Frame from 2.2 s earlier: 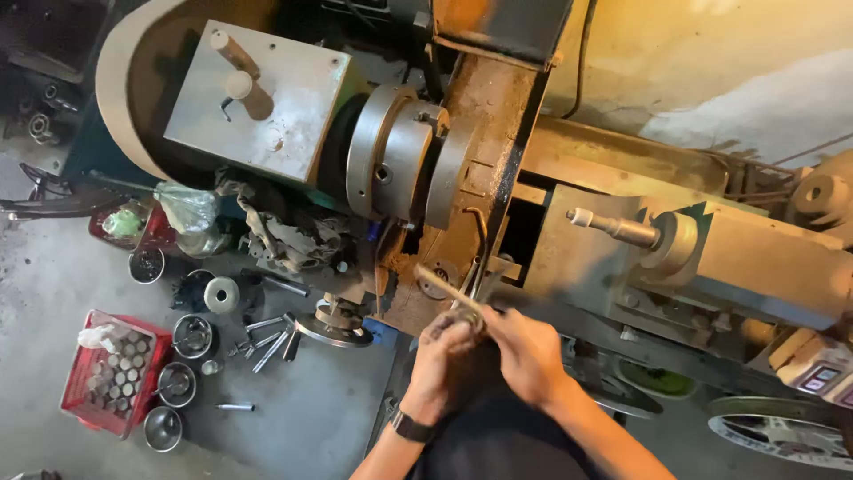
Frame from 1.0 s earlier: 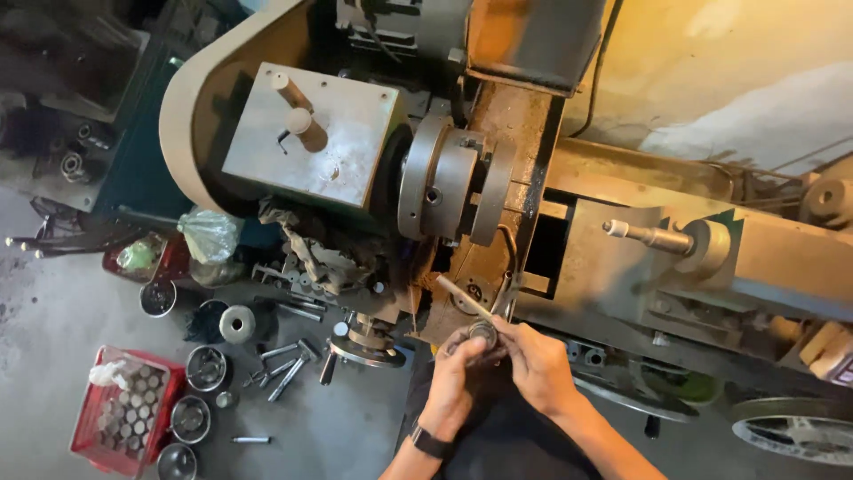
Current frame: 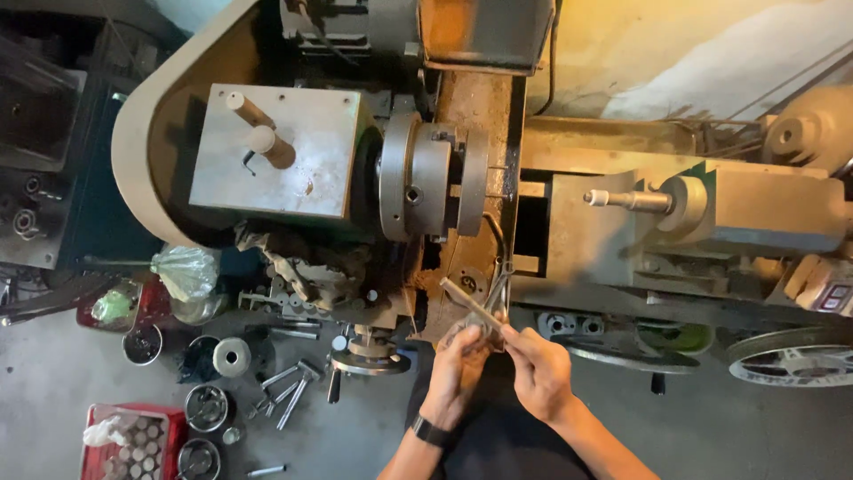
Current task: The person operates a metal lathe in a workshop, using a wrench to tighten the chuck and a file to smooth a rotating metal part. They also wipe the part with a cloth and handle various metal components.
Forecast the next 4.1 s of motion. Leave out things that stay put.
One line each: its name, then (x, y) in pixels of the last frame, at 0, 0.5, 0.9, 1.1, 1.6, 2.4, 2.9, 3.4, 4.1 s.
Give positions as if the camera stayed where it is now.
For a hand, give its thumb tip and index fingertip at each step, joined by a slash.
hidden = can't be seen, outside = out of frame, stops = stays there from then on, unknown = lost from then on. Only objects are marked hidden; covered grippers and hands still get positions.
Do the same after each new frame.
slim metal hand file: (471, 303) (468, 298) (463, 291) (464, 289) (461, 291) (497, 292) (486, 274) hidden hidden
steel connecting rod: (475, 331) (474, 327) (475, 327) (478, 326) (472, 327) (444, 334) (402, 343) (430, 314) (501, 313)
left hand: (474, 329)/(486, 316) (472, 328)/(481, 315) (473, 331)/(478, 320) (473, 331)/(481, 319) (466, 331)/(473, 321) (441, 339)/(450, 327) (405, 351)/(409, 335) (441, 327)/(437, 299) (489, 297)/(497, 289)
right hand: (507, 344)/(506, 328) (503, 340)/(503, 324) (501, 331)/(496, 314) (501, 332)/(497, 316) (495, 333)/(491, 316) (493, 337)/(494, 319) (469, 318)/(476, 314) (470, 347)/(482, 311) (511, 313)/(509, 289)

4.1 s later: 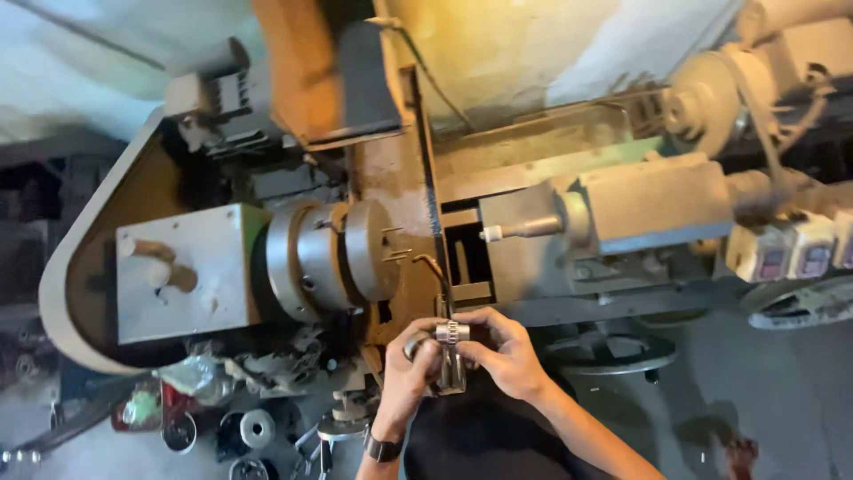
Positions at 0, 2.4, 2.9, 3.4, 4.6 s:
steel connecting rod: (449, 349) hidden hidden hidden (431, 350)
steel crank pin with roller bearing: (453, 332) hidden hidden hidden (487, 341)
right hand: (461, 347)/(456, 322) (579, 328)/(583, 318) unknown

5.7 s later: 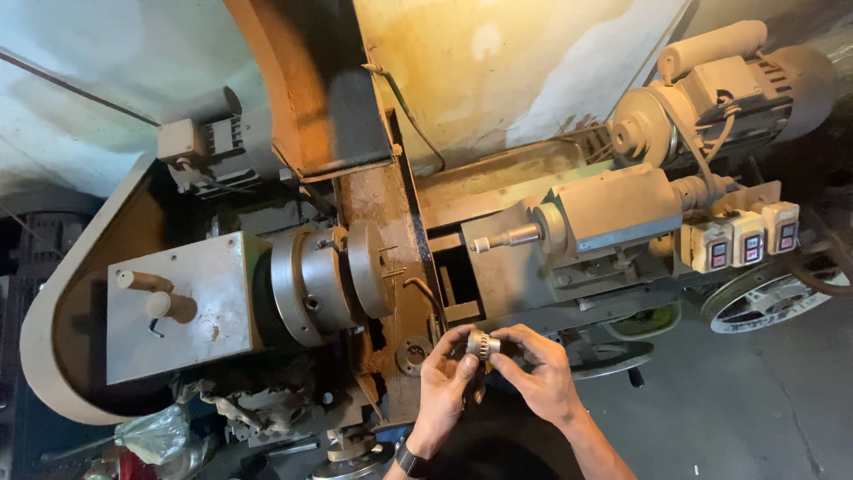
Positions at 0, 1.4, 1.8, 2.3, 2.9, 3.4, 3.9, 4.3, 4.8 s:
steel connecting rod: (477, 360) (458, 349) (452, 334) (448, 339) (445, 343) (462, 351) (458, 353) (462, 349) (471, 357)
left hand: (474, 358)/(473, 327) (460, 348)/(468, 382) (483, 362)/(473, 335) (476, 358)/(466, 340) (439, 349)/(444, 322) (460, 358)/(460, 326) (462, 359)/(462, 331) (461, 352)/(463, 332) (454, 350)/(487, 380)
right hand: (494, 358)/(493, 338) (506, 349)/(498, 329) (492, 358)/(490, 331) (489, 366)/(486, 343) (492, 354)/(490, 332) (485, 358)/(483, 336) (478, 358)/(475, 336) stops

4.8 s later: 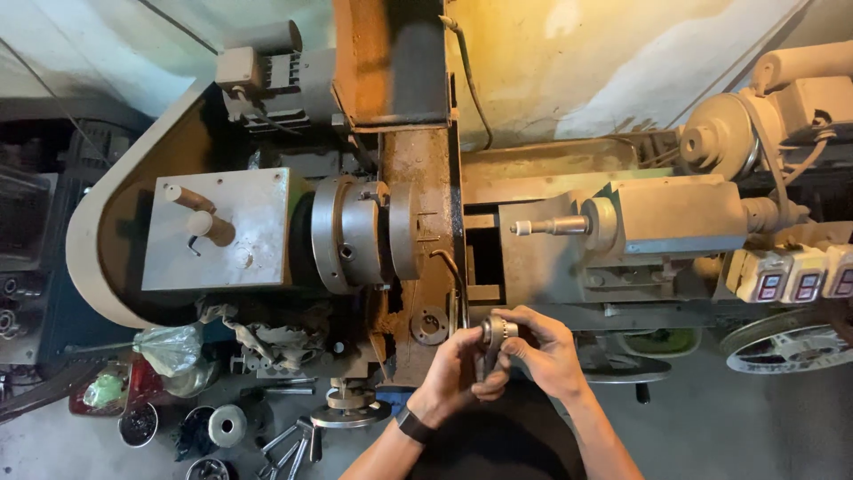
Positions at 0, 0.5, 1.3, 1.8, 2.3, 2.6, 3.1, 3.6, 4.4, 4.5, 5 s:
steel connecting rod: (492, 339) (442, 307) (463, 314) (480, 324) (478, 329) (478, 326) (441, 359) (342, 414) (460, 329) (470, 321) (461, 234)
steel crank pin with roller bearing: (505, 329) (521, 317) (505, 320) (492, 318) (487, 321) (486, 317) (458, 343) (264, 257) (236, 259) stops
left hand: (476, 329)/(504, 364) (431, 309)/(456, 323) (450, 314)/(468, 297) (475, 327)/(480, 307) (477, 334)/(482, 311) (478, 330)/(478, 310) (427, 354)/(454, 376) (331, 401)/(356, 415) (451, 359)/(450, 340) (478, 374)/(467, 338) (436, 266)/(454, 243)
right hand: (505, 346)/(497, 316) (525, 331)/(522, 304) (518, 332)/(513, 313) (497, 332)/(501, 312) (493, 334)/(493, 316) (491, 330)/(487, 310) (458, 363)/(449, 333) (248, 281)/(256, 255) (462, 311)/(465, 307) (469, 304)/(471, 310) (460, 250)/(464, 219)

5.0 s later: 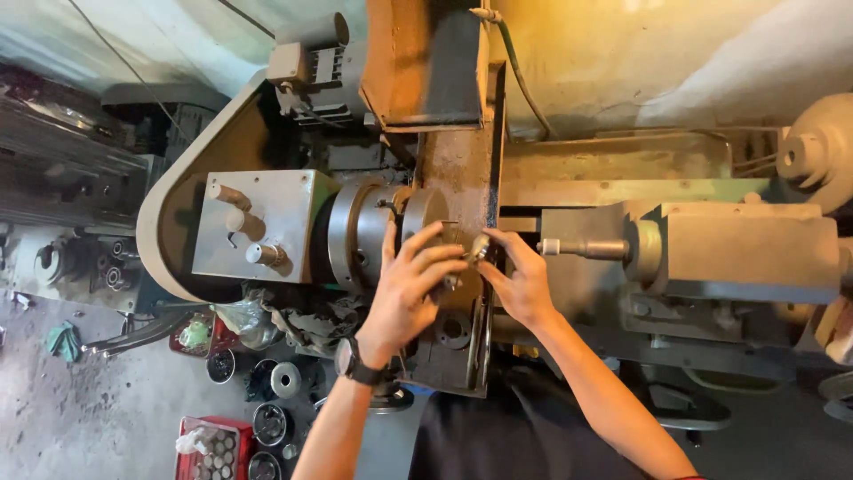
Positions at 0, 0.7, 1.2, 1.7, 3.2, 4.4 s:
steel connecting rod: (477, 251) (431, 233) stops
round metal clamp plate with holes: (453, 329) (453, 329) (445, 328) (480, 282) (448, 242) (442, 241)
left hand: (444, 284)/(462, 265) (427, 236)/(424, 222) stops
right hand: (479, 264)/(486, 232) (445, 254)/(442, 230) (452, 353)/(442, 313) (465, 298)/(481, 257) (453, 273)/(465, 209) (466, 254)/(467, 245)

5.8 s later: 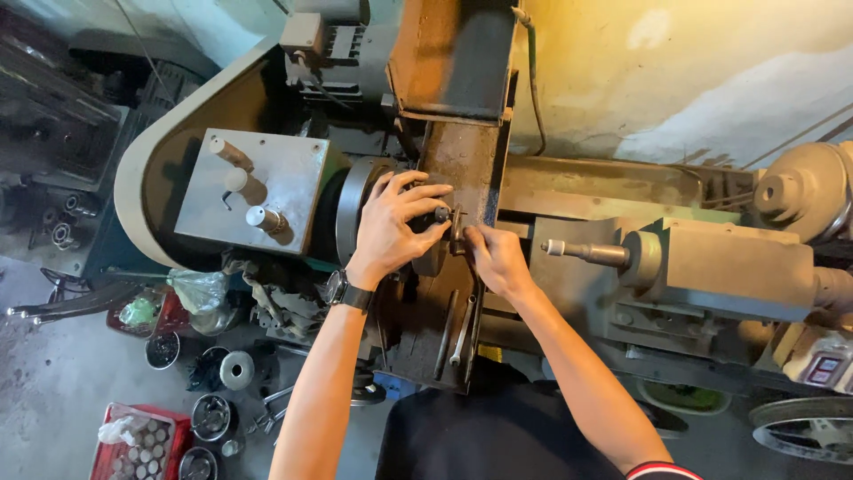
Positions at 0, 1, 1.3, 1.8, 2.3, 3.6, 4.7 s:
right hand: (466, 234)/(463, 239) (433, 316)/(443, 295) (450, 317)/(449, 310) (478, 250)/(477, 240) (464, 243)/(467, 234) (453, 312)/(456, 307) (469, 212)/(470, 220)

